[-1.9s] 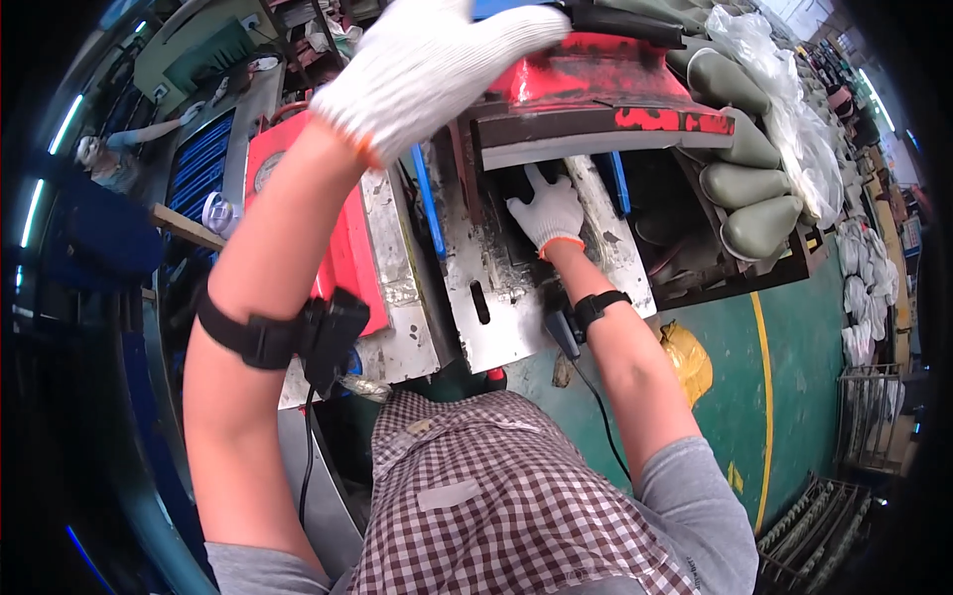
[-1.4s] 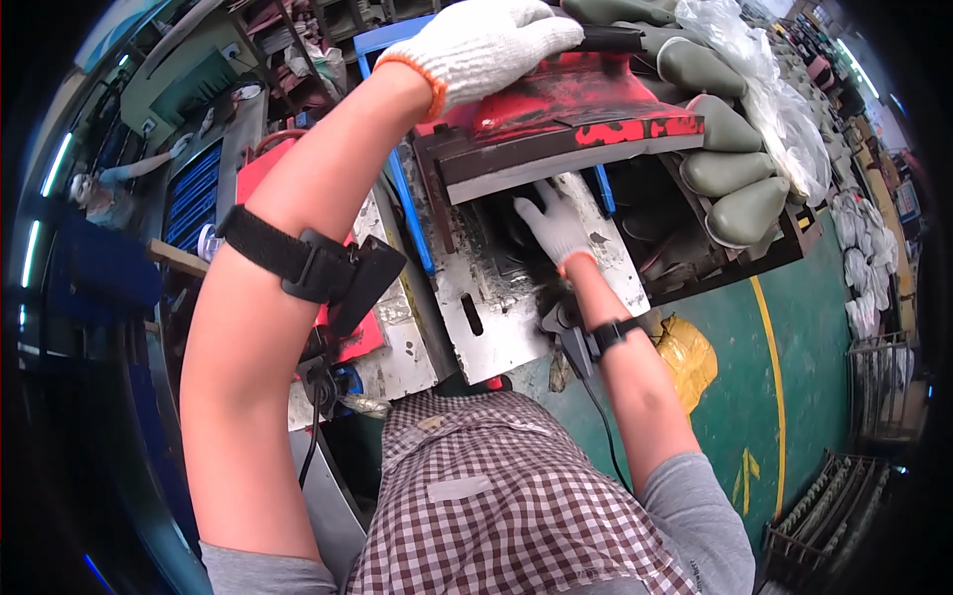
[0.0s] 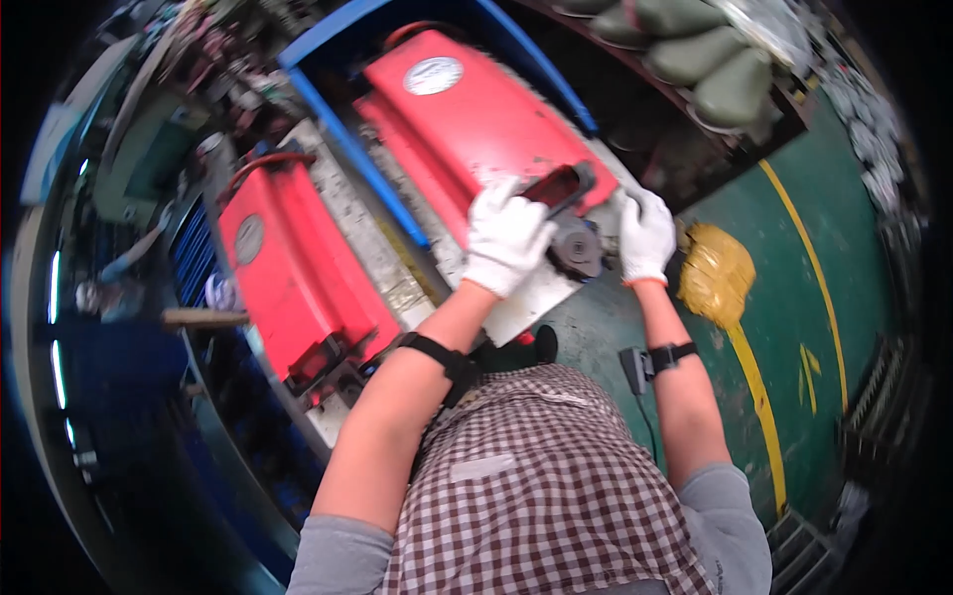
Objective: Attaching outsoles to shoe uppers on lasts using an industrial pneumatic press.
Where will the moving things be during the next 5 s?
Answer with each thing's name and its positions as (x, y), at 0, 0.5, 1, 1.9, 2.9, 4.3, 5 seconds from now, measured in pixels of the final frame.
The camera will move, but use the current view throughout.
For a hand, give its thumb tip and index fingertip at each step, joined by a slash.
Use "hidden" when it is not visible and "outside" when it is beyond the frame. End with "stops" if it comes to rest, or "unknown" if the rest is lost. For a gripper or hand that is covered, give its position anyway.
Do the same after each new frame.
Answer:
left hand: (548, 230)/(541, 212) (370, 347)/(353, 332) (386, 344)/(365, 349) stops
right hand: (628, 200)/(628, 195) (607, 206)/(613, 201) (608, 203)/(616, 199) (607, 198)/(618, 206) stops

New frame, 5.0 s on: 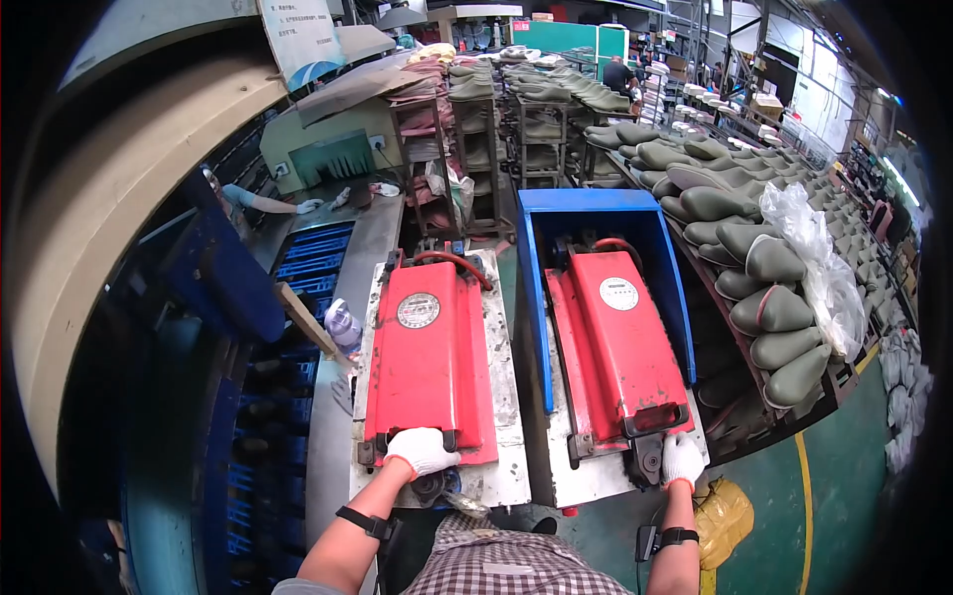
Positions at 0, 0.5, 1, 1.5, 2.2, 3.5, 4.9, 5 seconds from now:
red press lid with black handle: (426, 357) (426, 357) (426, 357) (426, 357) (426, 357) (425, 364) (346, 355) (346, 355)
press locking lever with taped handle: (465, 504) (465, 504) (465, 504) (465, 504) (465, 504) (441, 520) (406, 517) (406, 517)
black shoe on green last: hidden hidden hidden hidden hidden hidden (406, 402) (374, 426)
left hand: (460, 459)/(435, 453) (461, 459)/(439, 453) (461, 459)/(436, 453) (458, 459)/(435, 457) (462, 459)/(435, 456) (463, 455)/(444, 449) (323, 455)/(327, 434) (334, 459)/(351, 438)
right hand: (672, 434)/(674, 442) (674, 433)/(678, 443) (674, 433)/(677, 443) (673, 434)/(676, 444) (675, 435)/(677, 444) (438, 541)/(454, 553) (428, 412)/(434, 392) (395, 440)/(399, 414)

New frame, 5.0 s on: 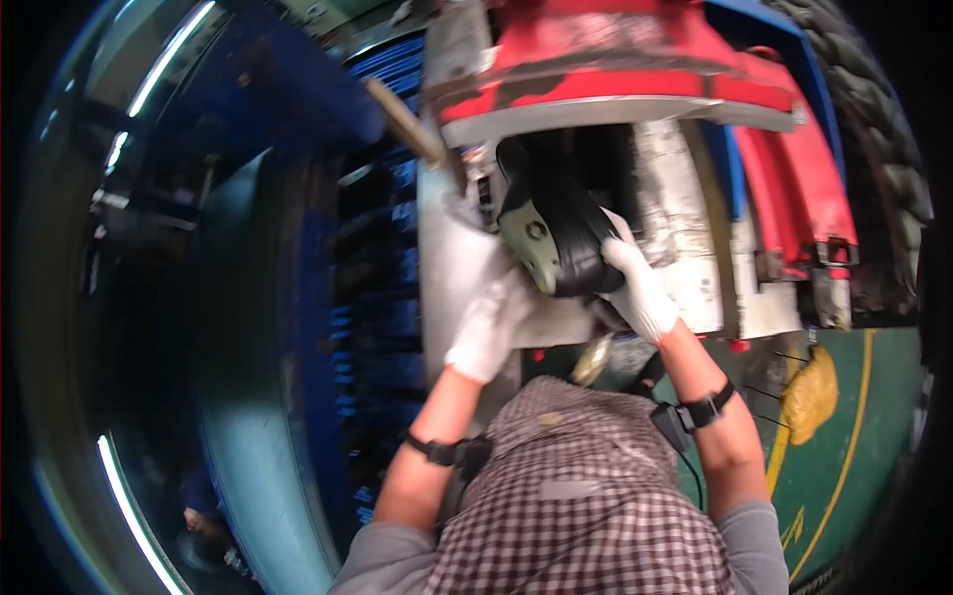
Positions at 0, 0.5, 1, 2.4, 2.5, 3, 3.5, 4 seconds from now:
red press lid with black handle: (610, 67) (610, 67) (610, 67) (610, 67) (610, 67) (610, 67) (610, 67) (663, 73)
black shoe on green last: (554, 226) (414, 341) (365, 321) (361, 330) (361, 330) hidden hidden hidden
black shoe on green last: hidden hidden hidden (357, 413) (368, 409) (459, 311) (593, 154) (584, 152)
left hand: (503, 281)/(513, 250) (405, 334)/(406, 331) (371, 330)/(355, 342) (356, 404)/(366, 403) (357, 408)/(367, 405) (458, 359)/(465, 329) (430, 226)/(371, 170) outside
right hand: (607, 241)/(587, 207) (612, 292)/(612, 268) (618, 293)/(618, 278) (607, 293)/(611, 287) (610, 293)/(611, 286) (515, 355)/(514, 293) (587, 184)/(609, 140) (579, 192)/(592, 147)

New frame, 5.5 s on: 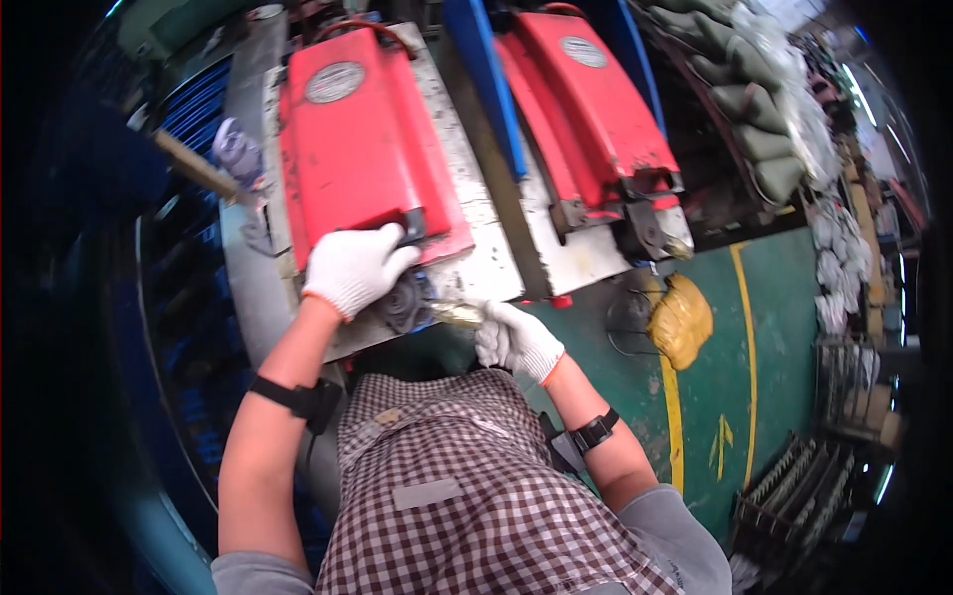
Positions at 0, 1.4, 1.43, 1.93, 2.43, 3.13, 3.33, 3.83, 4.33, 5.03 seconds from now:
red press lid with black handle: (593, 112) (599, 85) (602, 75) (664, 32) (622, 30) stops
black shoe on green last: hidden hidden hidden (594, 128) (541, 195) (282, 387) (248, 404) (237, 401) (229, 396) (229, 396)
black shoe on green last: hidden hidden hidden hidden hidden (250, 475) (250, 475) (250, 475) (256, 466) (294, 450)
left hand: (413, 252)/(387, 250) (678, 159)/(700, 132) (685, 146)/(707, 121) (705, 28)/outside (388, 289)/(367, 243) (264, 386)/(268, 377) (237, 392)/(244, 391) (230, 414)/(227, 424) (233, 475)/(245, 461) (290, 468)/(293, 454)
right hand: (490, 302)/(467, 313) (627, 212)/(638, 195) (621, 201)/(633, 187) (610, 137)/(619, 126) (624, 213)/(574, 208) (434, 305)/(418, 279) (445, 301)/(427, 281) (455, 295)/(438, 278) (457, 292)/(440, 273) (448, 299)/(434, 279)

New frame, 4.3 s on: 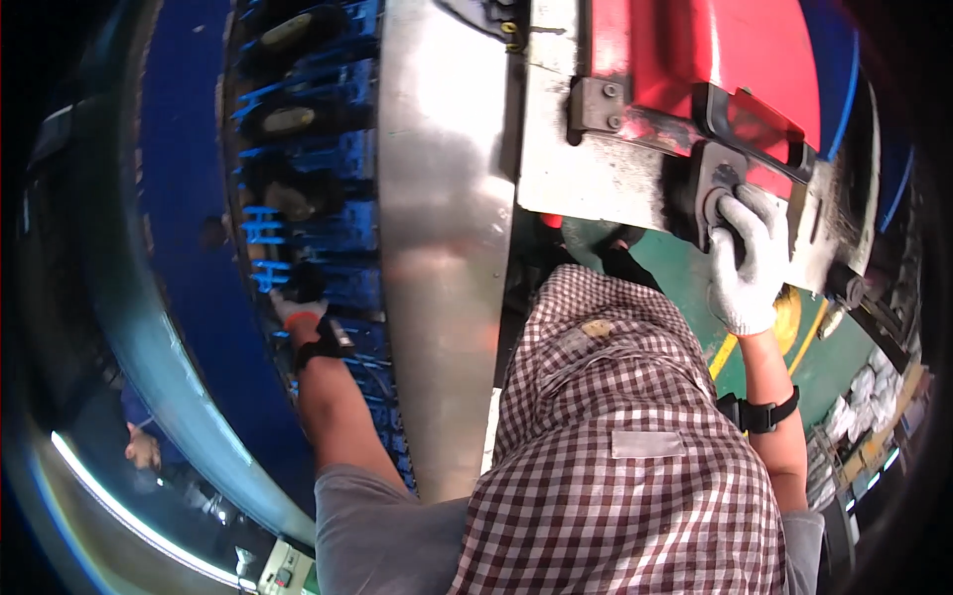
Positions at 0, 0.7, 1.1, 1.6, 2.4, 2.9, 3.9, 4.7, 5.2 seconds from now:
red press lid with black handle: hidden hidden hidden hidden hidden hidden (871, 138) (891, 173) (891, 173)
press locking lever with taped handle: (831, 320) (831, 320) (831, 320) (831, 320) (831, 320) (831, 320) (856, 309) hidden hidden
black shoe on green last: (301, 283) (373, 297) (621, 202) (900, 207) (877, 156) hidden hidden hidden hidden
left hand: (268, 288)/(288, 271) (357, 315)/(362, 291) (543, 382)/(521, 246) unknown
right hand: (724, 229)/(728, 200) (712, 231)/(719, 202) (757, 354)/(769, 209) (888, 235)/(895, 197) (853, 161)/(872, 145) (863, 297)/(864, 291) (850, 282)/(849, 276) (858, 272)/(851, 268) (859, 269)/(852, 267)

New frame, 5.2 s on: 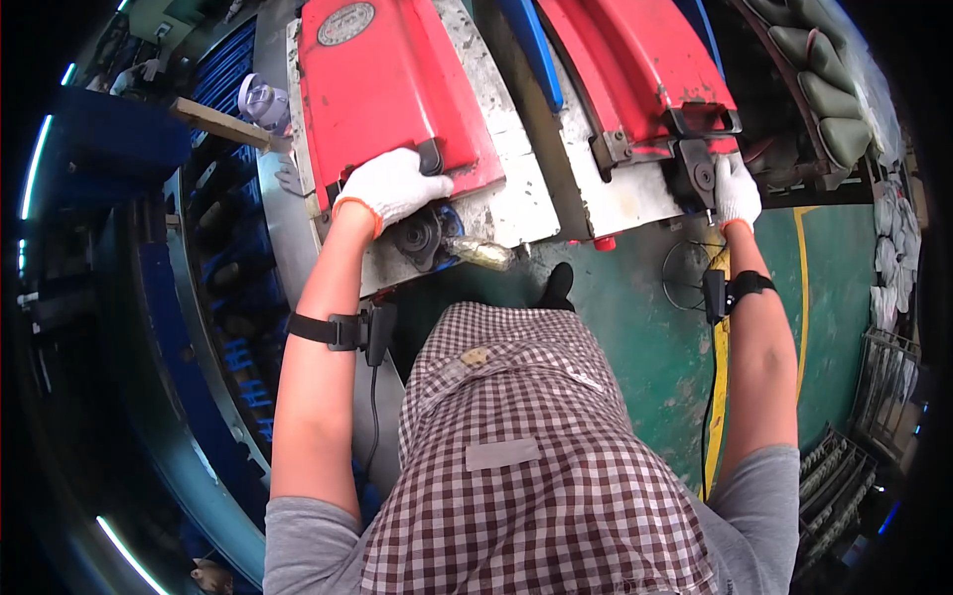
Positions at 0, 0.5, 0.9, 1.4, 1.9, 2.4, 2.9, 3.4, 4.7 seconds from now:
left hand: (450, 187)/(416, 187) (448, 190)/(414, 188) (444, 189)/(420, 183) (442, 189)/(421, 184) (415, 253)/(399, 227) (326, 351)/(355, 339) outside outside (448, 358)/(442, 362)
right hand: (722, 153)/(725, 159) (724, 158)/(727, 160) (723, 154)/(727, 154) (725, 156)/(725, 154) (727, 156)/(728, 155) (731, 159)/(727, 160) (733, 159)/(731, 157) (520, 425)/(486, 420) (590, 319)/(600, 316)

